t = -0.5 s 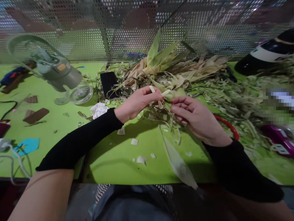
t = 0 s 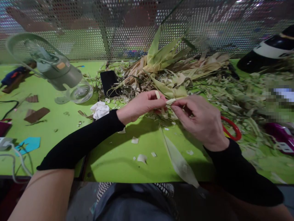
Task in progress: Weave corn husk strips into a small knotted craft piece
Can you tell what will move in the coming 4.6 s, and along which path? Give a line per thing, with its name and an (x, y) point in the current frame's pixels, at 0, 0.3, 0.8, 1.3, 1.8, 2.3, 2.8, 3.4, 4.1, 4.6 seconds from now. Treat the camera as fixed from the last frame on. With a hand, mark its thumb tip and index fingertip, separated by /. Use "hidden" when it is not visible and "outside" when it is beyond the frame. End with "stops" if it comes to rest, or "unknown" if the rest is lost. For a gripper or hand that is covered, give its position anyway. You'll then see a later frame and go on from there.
left hand: (168, 101)/(165, 101) (171, 106)/(165, 106) (168, 105)/(165, 106) (170, 102)/(166, 104) (173, 101)/(166, 106) (170, 101)/(164, 106) (170, 105)/(167, 106) (172, 106)/(166, 105) (174, 104)/(166, 104) (171, 104)/(166, 106)
right hand: (172, 105)/(170, 108) (170, 106)/(169, 110) (182, 98)/(182, 101) (168, 108)/(163, 106) (172, 103)/(168, 103) (172, 105)/(166, 103) (168, 107)/(169, 99) (169, 104)/(172, 106) (170, 104)/(170, 106) (170, 106)/(169, 109)

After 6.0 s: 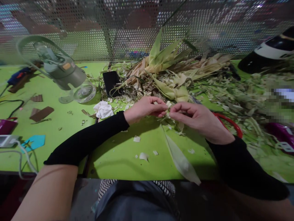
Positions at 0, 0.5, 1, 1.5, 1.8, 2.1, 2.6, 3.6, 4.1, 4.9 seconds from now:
knotted corn husk strip piece: (168, 110) (171, 112) (174, 112) (174, 107) (174, 108) (175, 107) (174, 104) (176, 100) (177, 102) (176, 103)
left hand: (169, 107)/(166, 108) (170, 107)/(170, 111) (177, 110)/(173, 109) (175, 106)/(170, 103) (177, 107)/(171, 105) (175, 104)/(171, 105) (176, 98)/(169, 101) (174, 96)/(168, 97) (175, 104)/(170, 101) (170, 104)/(166, 104)
right hand: (166, 112)/(170, 116) (169, 107)/(170, 109) (173, 105)/(173, 107) (174, 105)/(174, 105) (175, 104)/(176, 105) (174, 104)/(174, 106) (176, 103)/(176, 105) unknown

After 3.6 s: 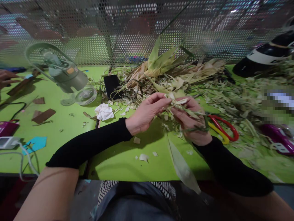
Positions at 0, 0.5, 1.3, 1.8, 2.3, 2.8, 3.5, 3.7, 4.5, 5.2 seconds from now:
knotted corn husk strip piece: (174, 103) (174, 105) (173, 106) (169, 98) (173, 111) (160, 109) (168, 106) (162, 107) (171, 101) (160, 111)
left hand: (171, 99)/(166, 100) (173, 106)/(169, 103) (168, 107)/(165, 107) (162, 98)/(162, 100) (159, 110)/(159, 113) (157, 100)/(157, 101) (165, 98)/(162, 100) (158, 102)/(157, 103) (167, 100)/(163, 101) (155, 106)/(154, 105)

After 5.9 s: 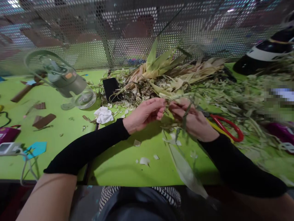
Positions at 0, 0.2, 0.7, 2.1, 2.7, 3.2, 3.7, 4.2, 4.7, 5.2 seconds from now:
knotted corn husk strip piece: (168, 107) (162, 108) (165, 109) (168, 115) (161, 114) (161, 117) (160, 117) (160, 114) (161, 115) (158, 118)
left hand: (166, 101)/(163, 104) (159, 98)/(157, 100) (164, 105)/(162, 108) (162, 116)/(161, 119) (157, 112)/(154, 116) (158, 117)/(158, 116) (158, 116)/(158, 115) (156, 116)/(155, 114) (161, 118)/(159, 121) (158, 114)/(158, 117)
right hand: (168, 106)/(169, 108) (165, 107)/(162, 107) (166, 105)/(167, 109) (161, 113)/(166, 115) (160, 119)/(165, 122) (160, 117)/(169, 120) (160, 116)/(161, 120) (162, 111)/(163, 113) (159, 111)/(158, 110) (156, 119)/(157, 121)

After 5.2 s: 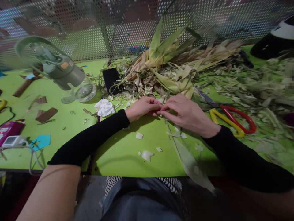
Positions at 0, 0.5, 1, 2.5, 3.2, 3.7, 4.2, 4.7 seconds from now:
left hand: (162, 106)/(162, 109) (165, 108)/(162, 110) (163, 109)/(160, 106) (162, 109)/(160, 104) (162, 109)/(161, 105) (160, 110)/(162, 104) (160, 108)/(165, 104) (159, 107)/(166, 103)
right hand: (159, 111)/(161, 113) (164, 108)/(164, 113) (163, 108)/(161, 110) (164, 108)/(163, 111) (164, 108)/(164, 111) (165, 110)/(167, 112) (163, 107)/(164, 107) (163, 109)/(165, 112)

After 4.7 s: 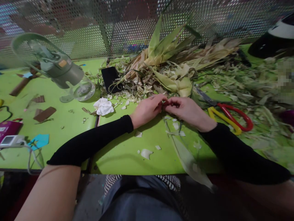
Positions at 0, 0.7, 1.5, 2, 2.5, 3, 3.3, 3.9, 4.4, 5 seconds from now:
knotted corn husk strip piece: (164, 106) (163, 105) (165, 106) (166, 105) (168, 108) (167, 105) (168, 110) (174, 119) (173, 120) (172, 122)
left hand: (158, 106)/(166, 102) (160, 106)/(165, 101) (163, 106)/(162, 107) (158, 105)/(160, 105) (167, 112)/(165, 113) (160, 104)/(157, 103) (165, 115)/(165, 115) (170, 114)/(165, 117) (172, 115)/(163, 117) (169, 125)/(158, 125)
right hand: (163, 108)/(164, 110) (163, 106)/(165, 109) (165, 106)/(166, 107) (167, 103)/(170, 106) (167, 104)/(170, 106) (168, 104)/(170, 106) (169, 108)/(170, 110) (178, 122)/(179, 125) (175, 126)/(178, 127) (176, 122)/(176, 126)

